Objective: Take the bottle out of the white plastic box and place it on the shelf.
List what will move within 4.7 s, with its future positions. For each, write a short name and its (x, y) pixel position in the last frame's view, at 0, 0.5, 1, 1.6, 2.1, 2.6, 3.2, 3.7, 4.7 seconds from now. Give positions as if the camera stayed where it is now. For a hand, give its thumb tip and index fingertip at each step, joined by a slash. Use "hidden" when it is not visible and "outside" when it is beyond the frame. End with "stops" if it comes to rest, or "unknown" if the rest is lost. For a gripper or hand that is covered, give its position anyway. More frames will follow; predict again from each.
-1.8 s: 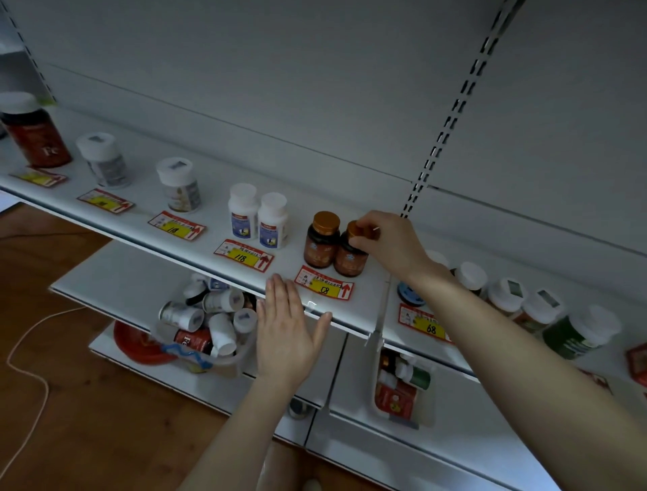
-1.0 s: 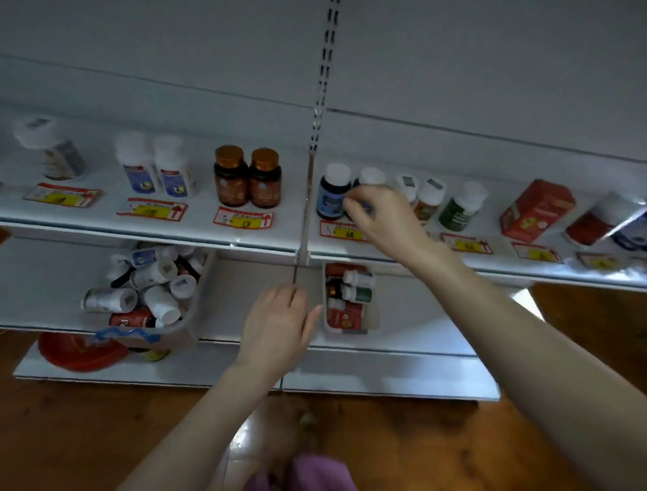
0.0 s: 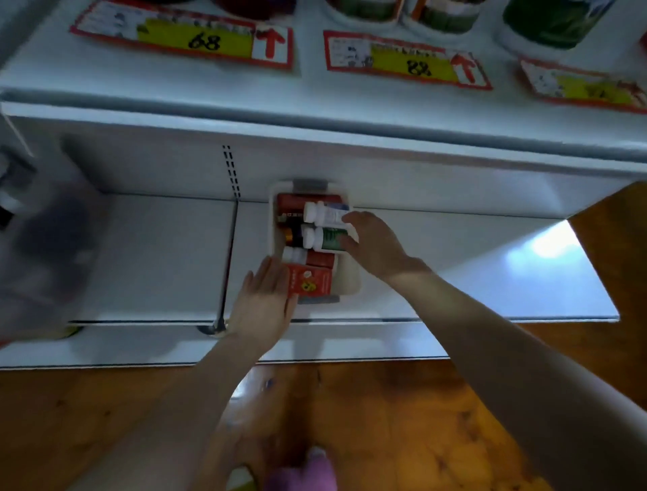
white bottle with blue label: (327, 215) (319, 213) (357, 222) (376, 269) (412, 372) hidden hidden hidden hidden
white bottle with green label: (326, 238) (326, 238) (326, 240) (324, 250) (296, 388) hidden hidden hidden hidden
left hand: (291, 294)/(278, 284) (291, 285)/(280, 280) (309, 259)/(301, 234) (329, 263)/(308, 245) (329, 401)/(267, 375) unknown
right hand: (343, 230)/(343, 213) (318, 224)/(328, 198) (348, 230)/(362, 223) (363, 280)/(377, 269) (380, 379)/(389, 313) unknown

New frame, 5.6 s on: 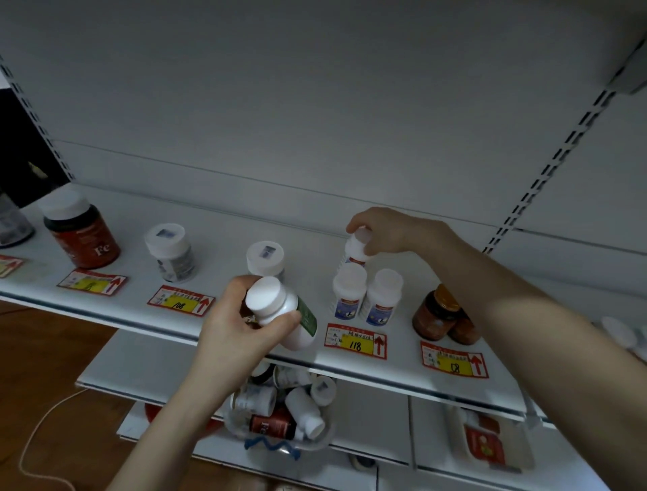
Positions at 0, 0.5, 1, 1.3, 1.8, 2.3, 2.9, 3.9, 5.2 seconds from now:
white bottle with green label: (282, 312) (280, 309) (288, 289) (321, 278) (515, 323) outside outside outside outside
left hand: (295, 312)/(276, 286) (294, 311)/(274, 279) (295, 293)/(280, 255) (315, 279)/(314, 247) (518, 321)/(507, 300) outside outside outside outside/(502, 486)
right hand: (364, 246)/(348, 225) (357, 258)/(346, 234) (370, 239)/(354, 224) (358, 274)/(353, 262) (509, 377)/(553, 348) outside outside outside (567, 474)/(554, 456)

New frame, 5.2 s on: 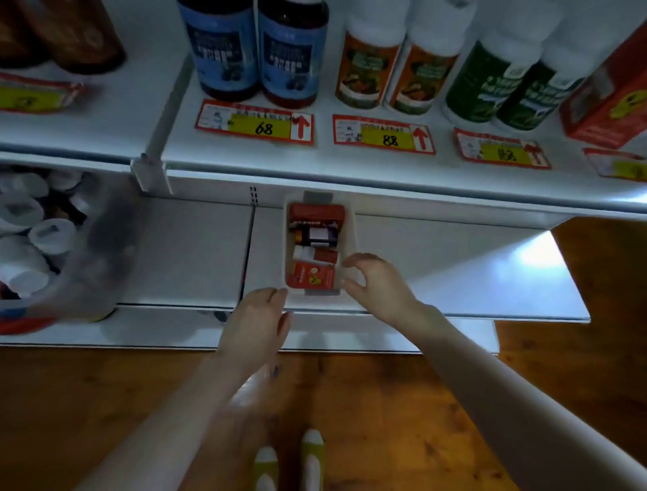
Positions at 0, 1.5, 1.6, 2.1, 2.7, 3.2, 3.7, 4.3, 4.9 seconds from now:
white bottle with red label: (315, 255) (348, 243) (358, 249) (371, 255) (380, 263) (381, 269) (457, 342) hidden hidden
small red box with yellow cartoon: (311, 276) (317, 277) (317, 278) (324, 271) (324, 268) (328, 251) (351, 346) outside outside
left hand: (282, 320)/(279, 303) (318, 274)/(319, 248) (322, 281)/(325, 257) (339, 272)/(332, 261) (341, 273)/(331, 254) (342, 265)/(327, 238) (385, 363)/(349, 295) outside outside
right hand: (344, 275)/(341, 262) (347, 250)/(359, 250) (356, 256)/(368, 256) (368, 260)/(377, 266) (376, 267)/(383, 267) (372, 279)/(381, 275) (426, 344)/(448, 322) outside outside

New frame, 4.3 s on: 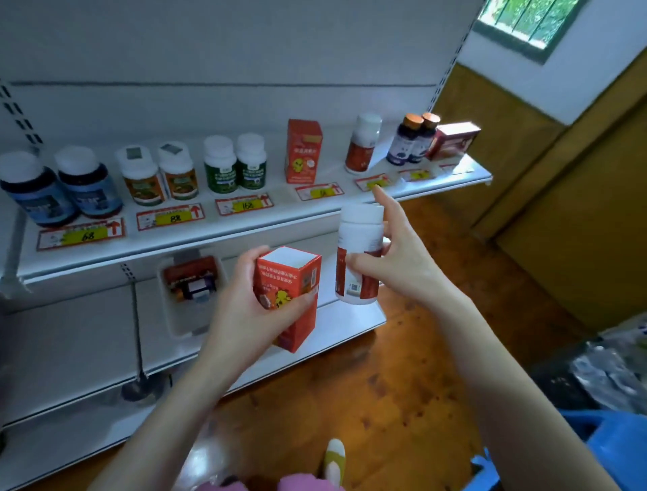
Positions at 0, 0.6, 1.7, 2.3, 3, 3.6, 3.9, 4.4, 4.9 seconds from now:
white bottle with red label: (359, 253) (419, 176) (411, 129) (393, 139) stops
small red box with yellow cartoon: (287, 298) (377, 219) (372, 156) (377, 159) (381, 151) (393, 111) (388, 117) (360, 128) (352, 143)
left hand: (312, 299)/(278, 247) (408, 212)/(374, 173) (401, 144)/(360, 114) (407, 143)/(359, 121) (407, 130)/(356, 119) (409, 113)/(375, 80) (406, 115)/(363, 87) (357, 124)/(342, 134) (338, 197)/(298, 204)
right hand: (345, 255)/(369, 184) (410, 171)/(414, 137) (419, 128)/(402, 110) (401, 136)/(377, 115) (397, 97)/(384, 82) (417, 120)/(400, 112) (413, 123)/(393, 118) (395, 116)/(376, 114) (358, 128)/(346, 116)

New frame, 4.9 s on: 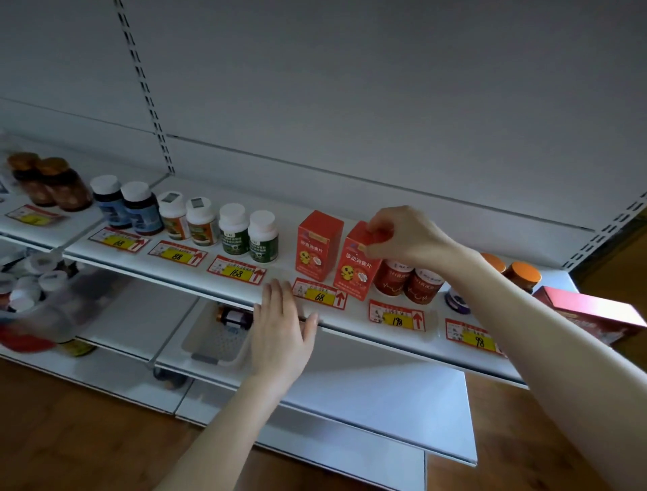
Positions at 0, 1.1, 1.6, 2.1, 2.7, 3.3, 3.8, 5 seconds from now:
small red box with yellow cartoon: (361, 260) (347, 255) stops
dark purple bottle with orange cap: (235, 317) (235, 317) (235, 317) (235, 317) (235, 317) (225, 317) (229, 320) (257, 344)
left hand: (316, 311)/(285, 296) (316, 310)/(287, 303) (293, 317)/(281, 303) (128, 346)/(141, 334) (120, 367)/(120, 360) (190, 344)/(191, 332) (190, 338)/(192, 332) (241, 315)/(244, 299)
right hand: (363, 247)/(364, 229) (348, 246)/(350, 228) (324, 203)/(327, 192) (192, 233)/(205, 221) (169, 335)/(182, 328) (220, 323)/(228, 312) (223, 329)/(233, 317) (246, 351)/(251, 341)

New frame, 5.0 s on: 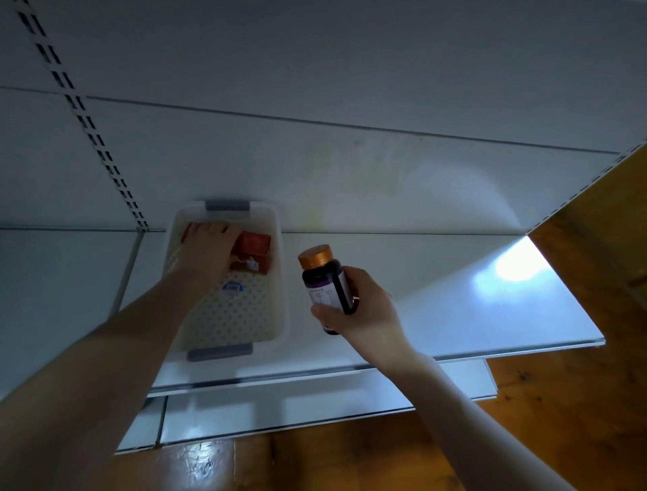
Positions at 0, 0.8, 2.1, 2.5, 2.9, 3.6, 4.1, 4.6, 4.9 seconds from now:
dark purple bottle with orange cap: (328, 288) outside hidden hidden outside outside outside hidden hidden
long red box with person picture: (233, 248) outside hidden hidden hidden hidden hidden hidden hidden
left hand: (237, 256)/(233, 229) outside unknown

